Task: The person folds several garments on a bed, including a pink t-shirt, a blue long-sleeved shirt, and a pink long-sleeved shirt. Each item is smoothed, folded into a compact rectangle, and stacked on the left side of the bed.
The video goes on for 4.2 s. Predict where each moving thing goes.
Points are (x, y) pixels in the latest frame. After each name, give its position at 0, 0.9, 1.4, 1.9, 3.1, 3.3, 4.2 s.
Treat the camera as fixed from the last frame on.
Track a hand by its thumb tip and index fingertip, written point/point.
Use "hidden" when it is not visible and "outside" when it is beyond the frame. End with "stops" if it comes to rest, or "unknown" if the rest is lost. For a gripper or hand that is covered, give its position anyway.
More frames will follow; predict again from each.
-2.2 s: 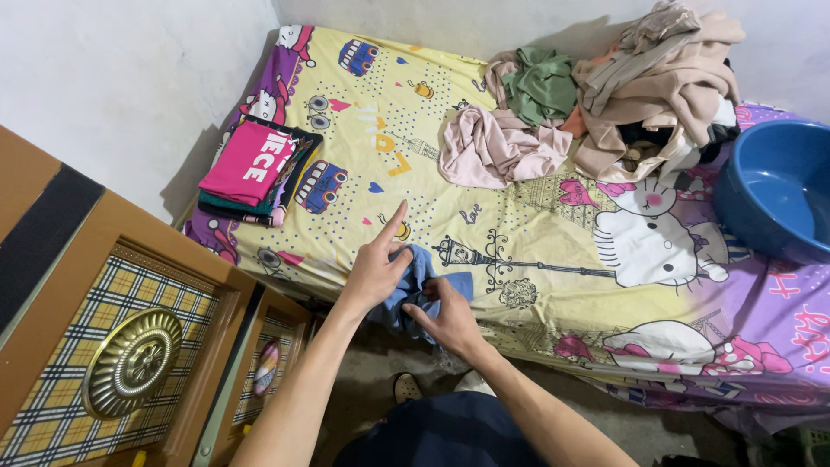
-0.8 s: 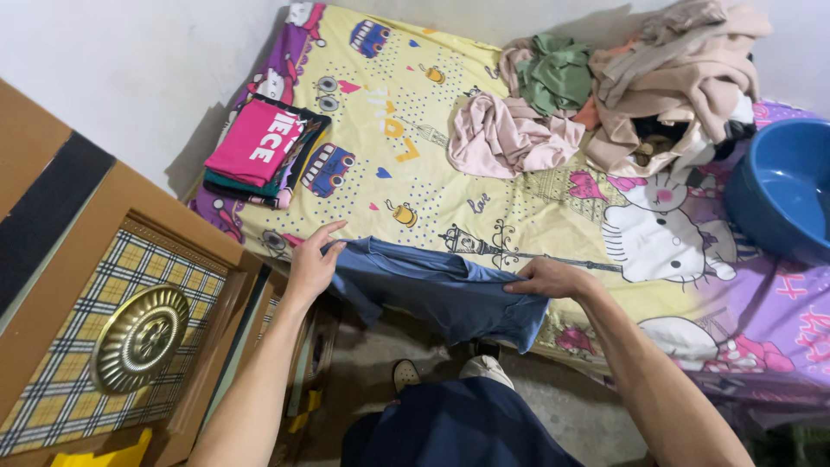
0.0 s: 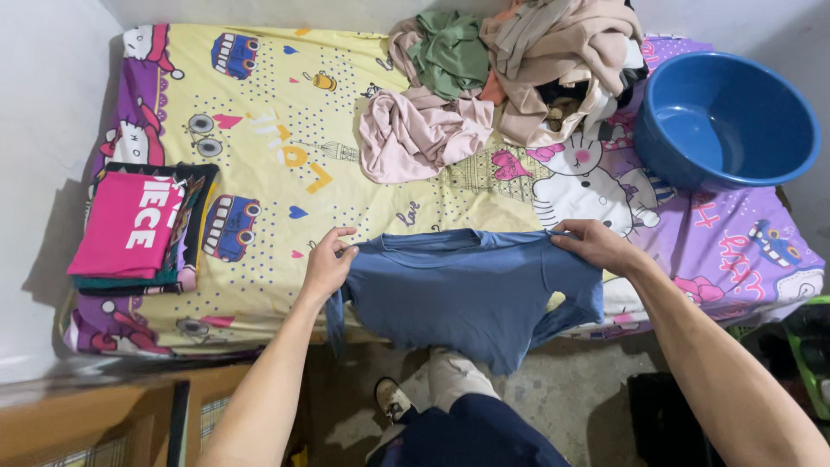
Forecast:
blue long-sleeved shirt: (454, 292) (444, 216) (444, 217) (433, 202) (429, 204) (423, 202) (412, 190)
left hand: (356, 250)/(353, 232) (384, 161)/(381, 150) (359, 215)/(349, 205) (354, 205)/(344, 201) (255, 236)/(250, 225) (246, 245)/(242, 238) (207, 237)/(184, 219)
right hand: (554, 240)/(548, 242) (505, 152)/(489, 149) (457, 170)/(458, 168) (360, 190)/(359, 185) (358, 184)/(359, 183) (344, 195)/(340, 191) (305, 195)/(309, 195)

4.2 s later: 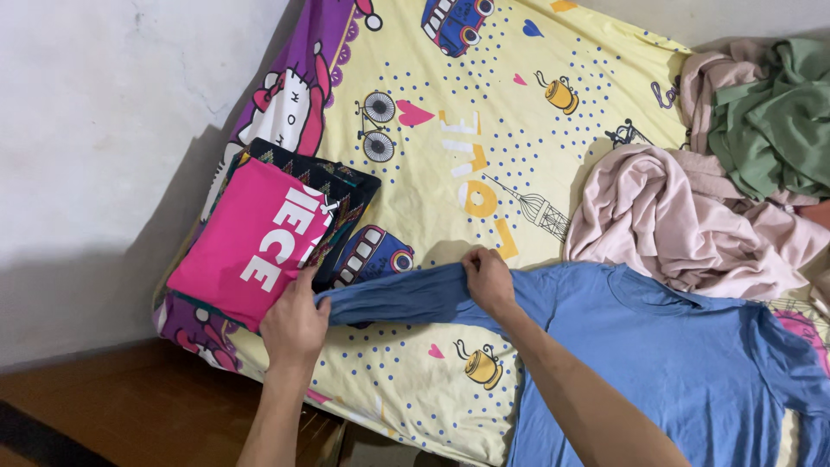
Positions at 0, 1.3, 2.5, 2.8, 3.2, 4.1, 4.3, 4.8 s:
blue long-sleeved shirt: (648, 383) (678, 396) (655, 388) (664, 394) (655, 402) (580, 382) (581, 385) (566, 378)
left hand: (329, 303)/(311, 267) (803, 459)/(793, 426) (705, 408)/(698, 376) (654, 352)/(648, 340) (602, 334)/(602, 326) (458, 331)/(453, 300) (441, 333)/(439, 286) (370, 306)/(371, 280)
right hand: (465, 259)/(469, 258) outside (767, 404)/(770, 384) (792, 376)/(789, 367) (725, 339)/(722, 312) (579, 286)/(583, 279) (569, 279)/(571, 273) (565, 273)/(570, 271)

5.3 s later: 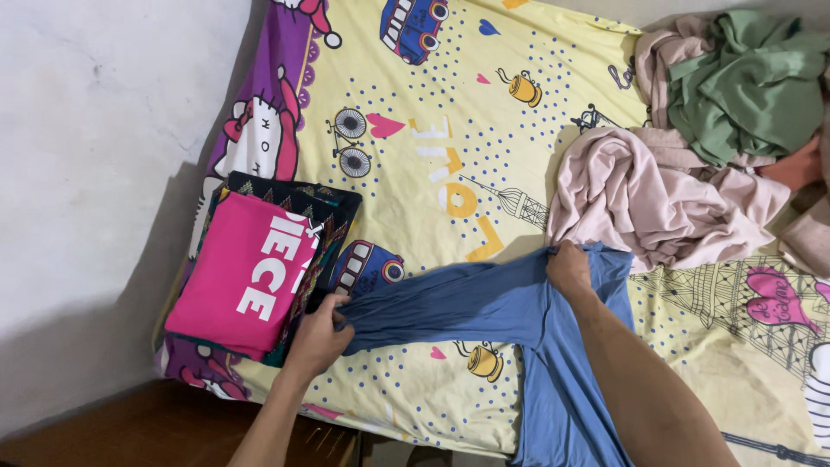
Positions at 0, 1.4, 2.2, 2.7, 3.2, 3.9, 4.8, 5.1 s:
blue long-sleeved shirt: (564, 353) (586, 360) (584, 375) (590, 387) (593, 374) (603, 377) (575, 374) (587, 407)
left hand: (346, 323)/(339, 297) (573, 414)/(559, 401) outside/(537, 451) (541, 419)/(523, 408) (541, 362)/(520, 343) (429, 363)/(413, 360) (373, 329)/(368, 314) (551, 396)/(545, 369)
right hand: (552, 252)/(560, 250) outside outside outside outside (521, 444)/(529, 429) (444, 373)/(450, 328) (574, 359)/(563, 377)

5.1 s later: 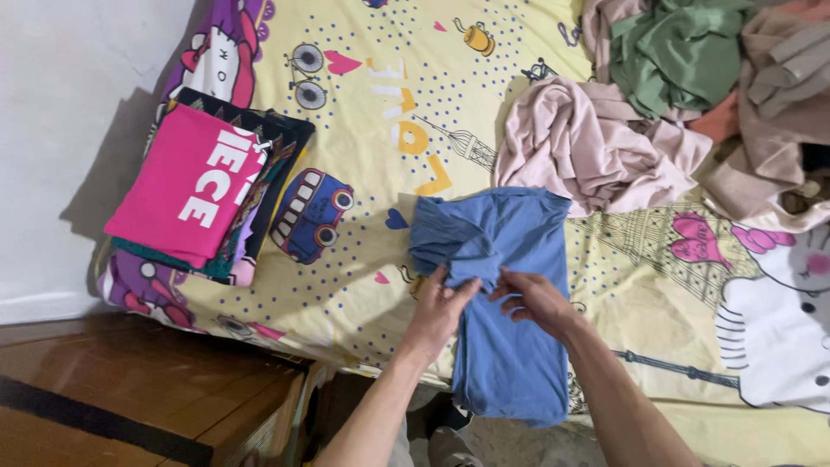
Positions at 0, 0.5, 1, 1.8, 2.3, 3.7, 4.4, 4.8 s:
blue long-sleeved shirt: (512, 305) (525, 301) (523, 304) (522, 327) (535, 289) (529, 255) (532, 261) (506, 290)
left hand: (477, 284)/(475, 267) (542, 426)/(552, 407) (476, 377)/(461, 356) (472, 413)/(453, 392) (484, 318)/(487, 317) (474, 289)/(469, 294) (492, 293)/(464, 276) (445, 309)/(427, 302)
right hand: (506, 271)/(497, 290) (552, 397)/(560, 405) (567, 410)/(576, 413) (562, 439)/(568, 424) (594, 337)/(578, 338) (574, 325)/(570, 324) (565, 323)/(572, 322) (515, 366)/(523, 363)

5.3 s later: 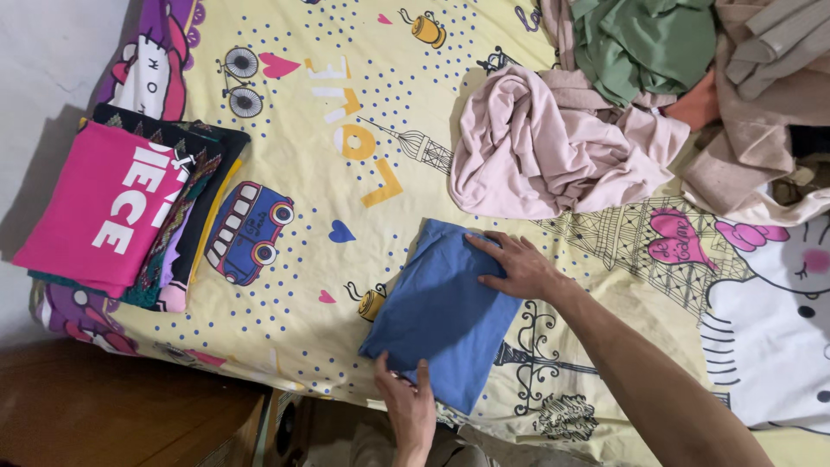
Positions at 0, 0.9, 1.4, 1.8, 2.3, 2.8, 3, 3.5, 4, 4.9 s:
blue long-sleeved shirt: (445, 311) (411, 293) (210, 225) (167, 254) (184, 234) (191, 239) (152, 183) stops
pale pink long-sleeved shirt: (560, 147) (560, 147) (560, 147) (560, 147) (560, 147) (560, 147) (560, 147) (560, 147) (560, 147) (512, 177)
left hand: (422, 364)/(384, 355) (346, 334)/(316, 298) (97, 298)/(10, 292) (58, 303)/outside (96, 225)/(33, 210) (102, 231)/(58, 224) (100, 242)/(49, 238) (281, 245)/(235, 215) (505, 227)/(491, 177) (523, 212)/(481, 198)
right hand: (482, 283)/(467, 234) (459, 269)/(432, 241) (189, 153)/(135, 136) (106, 187)/(57, 154) (62, 224)/(20, 189) (93, 221)/(62, 190) (114, 222)/(88, 184) (314, 243)/(309, 186) (560, 235)/(582, 191) (550, 236)/(550, 235)

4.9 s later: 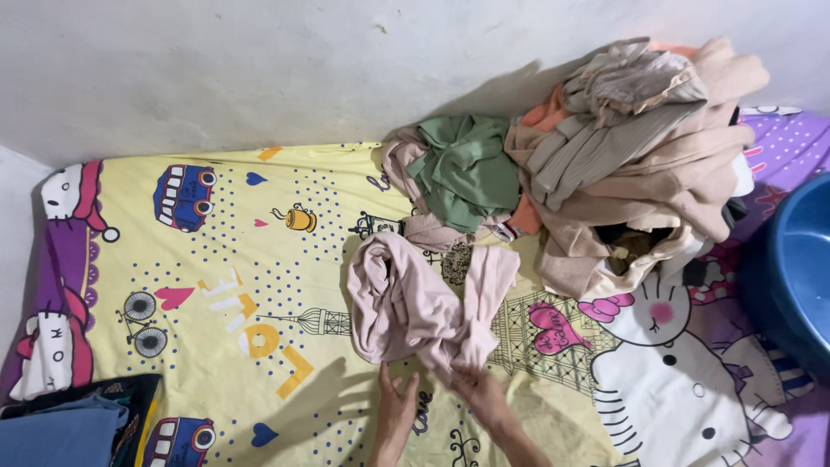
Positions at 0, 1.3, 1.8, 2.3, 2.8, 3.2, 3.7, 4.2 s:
pale pink long-sleeved shirt: (421, 305) outside outside outside outside outside outside outside
left hand: (414, 376)/(380, 366) outside outside outside outside outside outside outside
right hand: (450, 382)/(454, 373) outside outside outside outside outside outside outside

